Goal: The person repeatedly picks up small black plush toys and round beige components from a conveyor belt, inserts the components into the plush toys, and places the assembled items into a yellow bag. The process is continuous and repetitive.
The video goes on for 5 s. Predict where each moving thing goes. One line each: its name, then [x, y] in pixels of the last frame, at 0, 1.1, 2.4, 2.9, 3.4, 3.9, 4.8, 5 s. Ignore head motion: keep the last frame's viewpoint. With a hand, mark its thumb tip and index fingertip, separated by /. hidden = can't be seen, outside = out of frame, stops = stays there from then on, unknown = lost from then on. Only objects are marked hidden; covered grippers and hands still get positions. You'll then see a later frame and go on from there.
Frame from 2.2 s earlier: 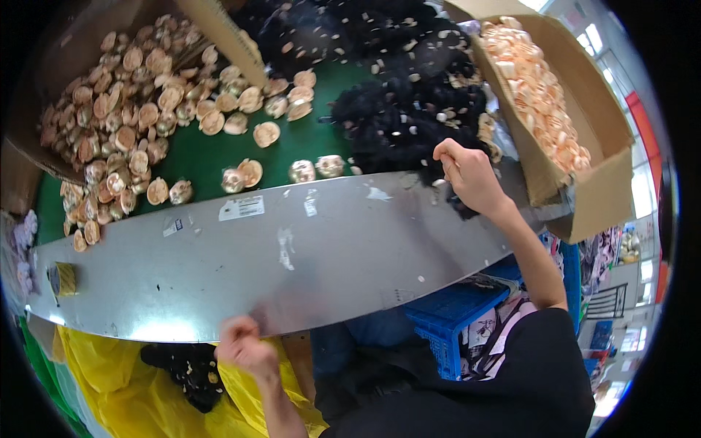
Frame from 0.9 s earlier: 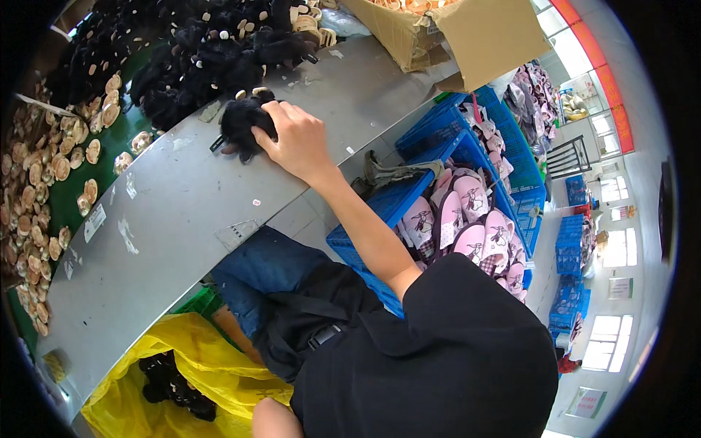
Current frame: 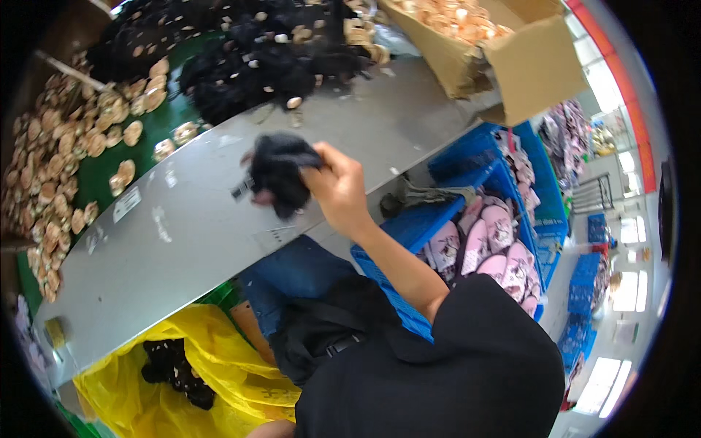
black plush toy with brown antlers: [280, 173] [216, 350] [208, 352] [230, 375] [210, 364] [204, 352] [208, 355] [209, 355]
round gold-beige doll face shell: hidden hidden hidden hidden hidden [217, 352] [205, 335] [205, 339]
right hand: [289, 175]/[288, 169] [201, 328]/[211, 320] [194, 336]/[209, 327] [201, 348]/[208, 348] [216, 271]/[216, 259] [197, 332]/[200, 342] [196, 346]/[182, 329] [197, 345]/[180, 332]

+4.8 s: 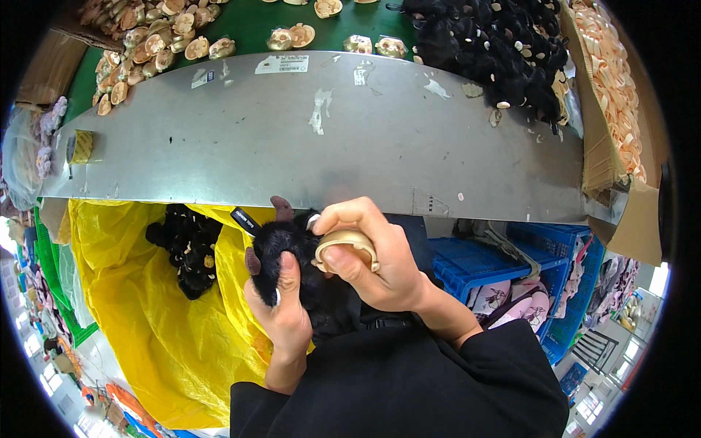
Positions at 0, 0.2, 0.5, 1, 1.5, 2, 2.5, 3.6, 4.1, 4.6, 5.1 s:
black plush toy with brown antlers: [290, 263] [292, 264] [288, 257] [308, 280] [323, 280] [335, 272] [338, 242] [333, 246] [345, 265] [349, 282] [362, 299]
round gold-beige doll face shell: [346, 251] [340, 254] [324, 246] [348, 253] [352, 239] [351, 222] [382, 239] [362, 230] [381, 266] [388, 284] hidden
left hand: [283, 256]/[275, 233] [287, 257]/[287, 242] [300, 256]/[295, 242] [287, 273]/[289, 240] [293, 295]/[309, 242] [327, 295]/[324, 245] [353, 257]/[335, 226] [352, 246]/[333, 241] [361, 274]/[354, 254] [354, 293]/[347, 273] [358, 297]/[343, 281]
right hand: [323, 255]/[321, 227] [316, 253]/[318, 230] [302, 262]/[311, 214] [313, 269]/[323, 236] [320, 264]/[328, 228] [323, 240]/[331, 211] [384, 237]/[365, 217] [346, 227]/[357, 200] [389, 285]/[355, 230] [398, 315]/[357, 269] [360, 322]/[377, 288]

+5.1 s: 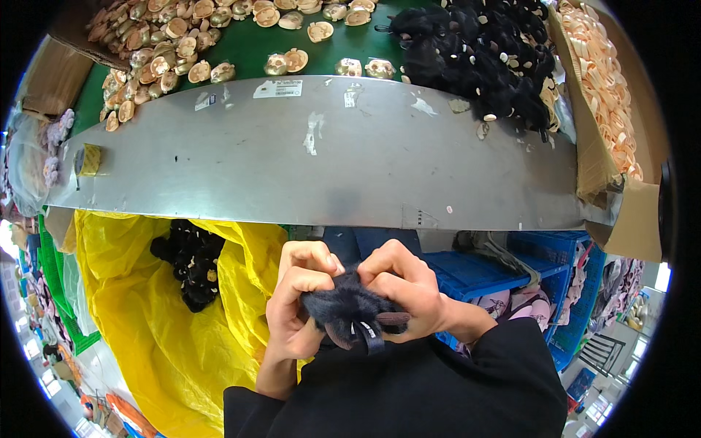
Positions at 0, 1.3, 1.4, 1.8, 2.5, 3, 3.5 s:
black plush toy with brown antlers: [350, 307] [303, 308] [298, 313] [269, 268] [268, 279] [304, 265] [306, 282]
left hand: [347, 305]/[332, 289] [317, 316]/[278, 307] [309, 322]/[272, 312] [279, 285]/[251, 283] [282, 284]/[257, 281] [290, 287]/[278, 282] [300, 300]/[289, 303]
right hand: [350, 329]/[365, 296] [304, 325]/[311, 301] [311, 326]/[304, 304] [288, 273]/[282, 260] [288, 305]/[287, 271] [307, 292]/[295, 229] [314, 314]/[280, 262]

